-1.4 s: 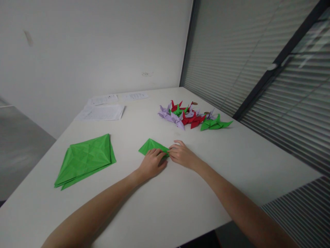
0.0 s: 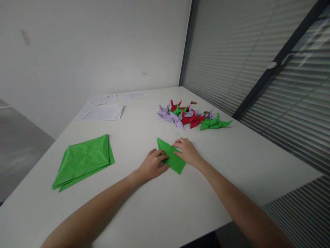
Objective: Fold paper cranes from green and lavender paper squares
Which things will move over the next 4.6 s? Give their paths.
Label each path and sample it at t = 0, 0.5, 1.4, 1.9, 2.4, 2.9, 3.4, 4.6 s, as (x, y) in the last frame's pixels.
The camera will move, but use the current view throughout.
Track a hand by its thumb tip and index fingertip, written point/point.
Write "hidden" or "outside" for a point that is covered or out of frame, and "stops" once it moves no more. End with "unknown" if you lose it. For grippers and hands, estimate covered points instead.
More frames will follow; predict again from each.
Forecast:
left hand: (168, 167)/(170, 159) (165, 163)/(168, 157) (167, 171)/(171, 158) (168, 171)/(172, 166) (168, 170)/(171, 167) (167, 169)/(170, 167) (167, 167)/(173, 165) (168, 169)/(174, 164)
right hand: (174, 152)/(171, 147) (173, 163)/(166, 160) (176, 149)/(176, 154) (174, 146)/(175, 148) stops

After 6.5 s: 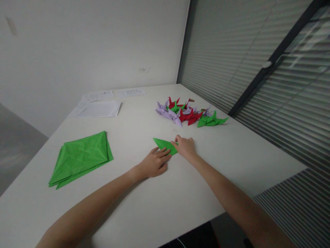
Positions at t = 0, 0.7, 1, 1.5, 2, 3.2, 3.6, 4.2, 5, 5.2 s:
left hand: (166, 165)/(173, 157) (167, 166)/(172, 157) (167, 166)/(172, 157) (164, 162)/(170, 148) (166, 167)/(172, 156) stops
right hand: (172, 141)/(176, 142) (171, 139)/(177, 142) (170, 139)/(176, 142) (170, 140)/(176, 142) (171, 140)/(176, 142) (171, 140)/(176, 142) (171, 140)/(178, 142) (174, 140)/(181, 140) (175, 136)/(179, 131) (170, 143)/(171, 135)

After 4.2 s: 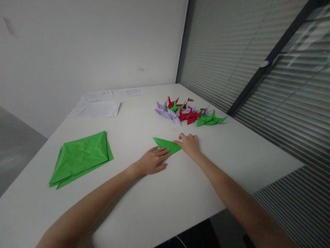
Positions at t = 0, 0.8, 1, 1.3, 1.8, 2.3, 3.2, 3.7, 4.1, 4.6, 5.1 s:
small folded green paper: (169, 146) (170, 146) (169, 146) (170, 146) (169, 146) (169, 146) (169, 146) (169, 146) (170, 146) (168, 145) (164, 136)
right hand: (174, 140)/(180, 139) (174, 135)/(178, 131) (170, 142)/(171, 134) (191, 133)/(196, 128) (186, 142)/(193, 130) (186, 145)/(191, 130) (174, 147)/(176, 132) (180, 144)/(183, 128) (188, 141)/(192, 130) (173, 147)/(172, 143) (171, 141)/(172, 141)

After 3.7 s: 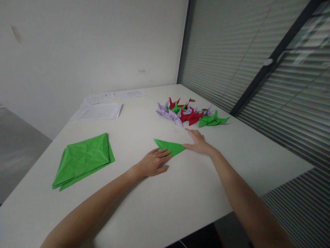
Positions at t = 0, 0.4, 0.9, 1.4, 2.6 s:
small folded green paper: (171, 147) (171, 148) (170, 147) (165, 137) (166, 150)
left hand: (168, 168)/(173, 158) (168, 168)/(173, 158) (168, 167)/(173, 155) (153, 139)/(151, 134) (157, 141)/(160, 141)
right hand: (182, 146)/(185, 130) (190, 142)/(194, 131) (174, 149)/(174, 144) (172, 142)/(173, 143) (158, 170)/(158, 156)

